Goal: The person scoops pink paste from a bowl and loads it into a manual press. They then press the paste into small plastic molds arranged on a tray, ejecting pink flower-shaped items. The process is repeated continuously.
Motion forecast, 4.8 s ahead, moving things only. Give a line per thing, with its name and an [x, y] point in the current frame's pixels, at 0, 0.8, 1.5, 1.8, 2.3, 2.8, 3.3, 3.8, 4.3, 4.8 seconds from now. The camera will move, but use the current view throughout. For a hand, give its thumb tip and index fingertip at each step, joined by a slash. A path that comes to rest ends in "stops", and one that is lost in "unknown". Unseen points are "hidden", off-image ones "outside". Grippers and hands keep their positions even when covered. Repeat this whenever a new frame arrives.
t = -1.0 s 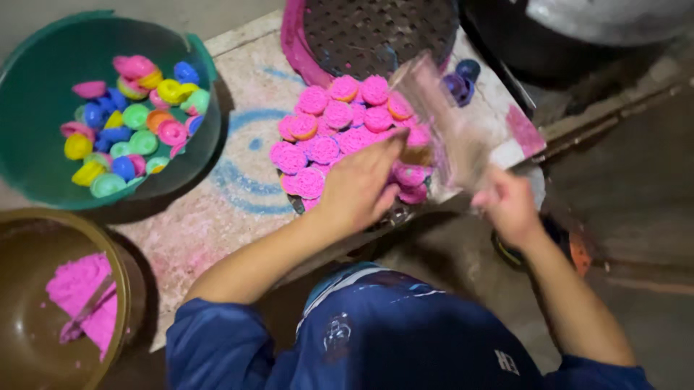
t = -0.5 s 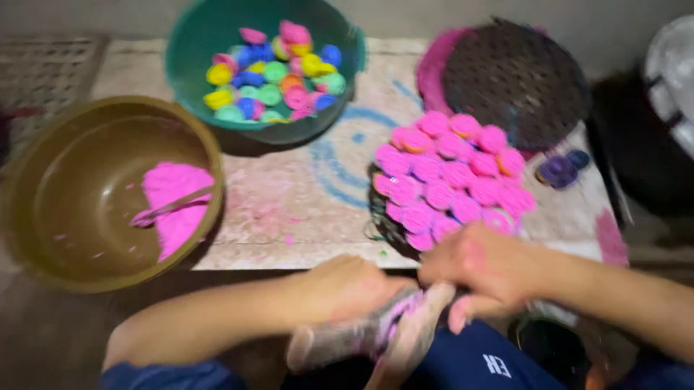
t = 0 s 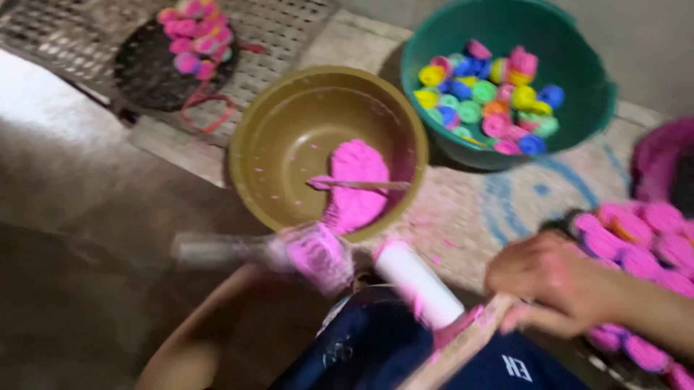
wooden hand press with brass nozzle: [369, 284] [263, 165] [265, 157] [291, 168] [316, 171] [312, 169] [297, 158] [257, 129] [245, 118] [415, 193]
paste-covered wooden spatula: [358, 185] [341, 167] [364, 218] [383, 191] [352, 186] [346, 188] [342, 184] [327, 196] [331, 197] [332, 189]
left hand: [344, 291]/[352, 272] [279, 167]/[256, 147] [281, 165]/[252, 142] [303, 172]/[286, 146] [315, 182]/[317, 163] [307, 186]/[308, 151] [298, 173]/[300, 151] [280, 144]/[258, 119] [267, 130]/[231, 111] [373, 239]/[401, 221]
right hand: [498, 318]/[503, 295] [363, 171]/[359, 167] [378, 217]/[360, 210] [398, 186]/[392, 184] [376, 191]/[354, 171] [376, 197]/[362, 180] [360, 196]/[346, 177] [347, 204]/[337, 185] [344, 208]/[332, 190] [460, 158]/[427, 112]

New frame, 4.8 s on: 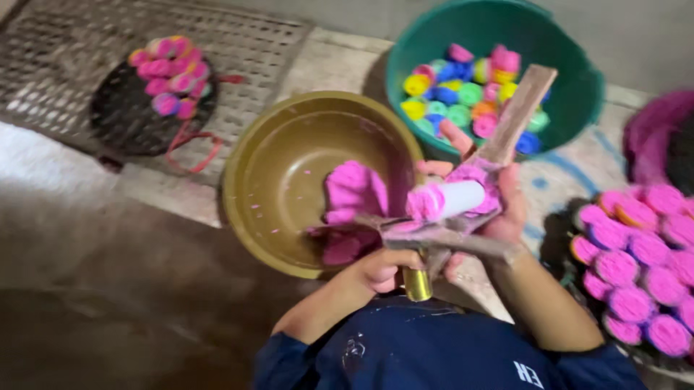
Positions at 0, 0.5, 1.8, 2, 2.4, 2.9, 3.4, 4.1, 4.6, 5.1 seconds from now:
wooden hand press with brass nozzle: [461, 211] [662, 336] outside outside outside outside outside outside [689, 271] [447, 243]
left hand: [417, 263]/[442, 239] [662, 349]/[658, 323] outside outside outside outside outside outside [536, 243]/[522, 215] [365, 163]/[366, 135]
right hand: [519, 175]/[465, 125] outside outside outside outside outside outside outside outside [489, 258]/[464, 214]

